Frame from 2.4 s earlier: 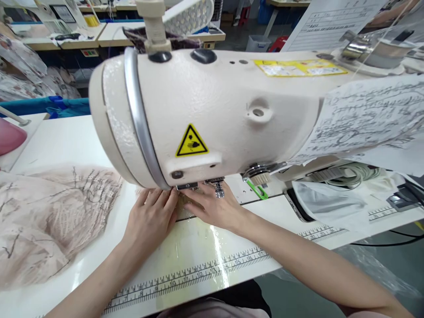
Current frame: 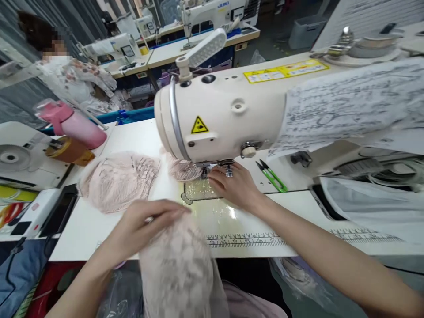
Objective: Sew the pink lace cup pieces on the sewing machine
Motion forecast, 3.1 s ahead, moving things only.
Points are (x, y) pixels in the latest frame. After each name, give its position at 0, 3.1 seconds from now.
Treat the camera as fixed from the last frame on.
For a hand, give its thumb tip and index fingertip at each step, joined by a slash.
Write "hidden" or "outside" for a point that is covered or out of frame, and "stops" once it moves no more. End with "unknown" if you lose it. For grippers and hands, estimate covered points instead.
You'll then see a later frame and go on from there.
pink lace cup piece: (178, 269) (192, 179)
left hand: (171, 214)/(178, 216) (191, 199)/(198, 192)

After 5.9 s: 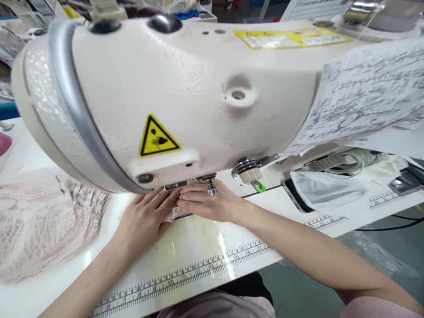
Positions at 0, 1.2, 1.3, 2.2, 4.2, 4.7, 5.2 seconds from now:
pink lace cup piece: (172, 210) (176, 204) (177, 204) (167, 206) (174, 196) stops
left hand: (173, 211)/(178, 190) (173, 206)/(179, 188) (173, 205)/(178, 188) (160, 205)/(172, 189) (170, 203)/(176, 184) (165, 205)/(172, 198) (163, 203)/(169, 198)

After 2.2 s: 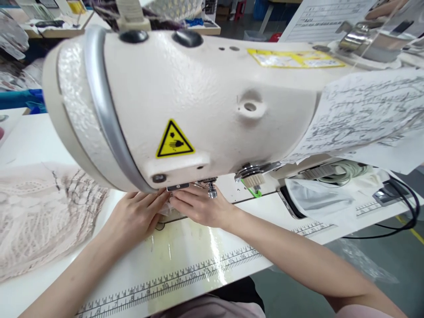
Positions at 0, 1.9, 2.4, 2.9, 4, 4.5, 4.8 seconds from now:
pink lace cup piece: (166, 208) (173, 197) (173, 198) (171, 197) (155, 198) (168, 217) (165, 218)
left hand: (158, 206)/(171, 191) (169, 204)/(175, 186) (163, 206)/(171, 200) (162, 204)/(168, 199) (168, 221)/(171, 224) (171, 222)/(179, 193) (164, 219)/(176, 194)
right hand: (181, 197)/(178, 199) (189, 186)/(180, 188) (192, 188)/(180, 192) (189, 189)/(181, 195) (182, 218)/(180, 223) (178, 221)/(178, 225) unknown

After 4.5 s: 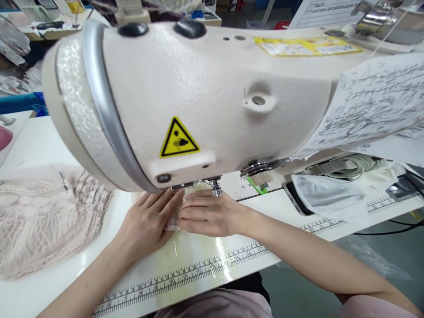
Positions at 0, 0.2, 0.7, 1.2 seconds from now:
left hand: (176, 220)/(183, 191) (170, 216)/(181, 191) (168, 214)/(179, 192) (172, 211)/(179, 188)

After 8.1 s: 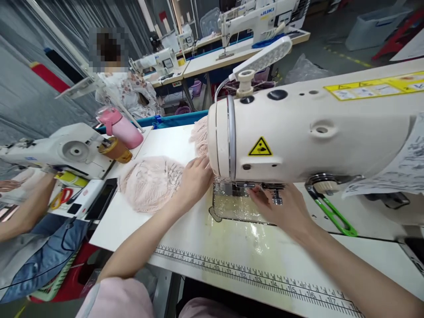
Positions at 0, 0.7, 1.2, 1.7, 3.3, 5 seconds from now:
pink lace cup piece: (149, 183) (154, 181) (101, 168) hidden (220, 226) (223, 213)

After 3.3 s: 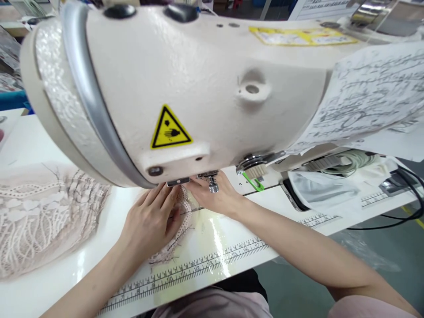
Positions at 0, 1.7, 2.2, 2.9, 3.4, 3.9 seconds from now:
pink lace cup piece: (171, 223) (172, 207) (175, 209) (172, 202) (173, 202) (168, 204)
left hand: (180, 209)/(182, 182) (175, 213)/(176, 218) (176, 215)/(179, 192) (178, 214)/(180, 190) (177, 211)/(183, 188) (169, 212)/(180, 194)

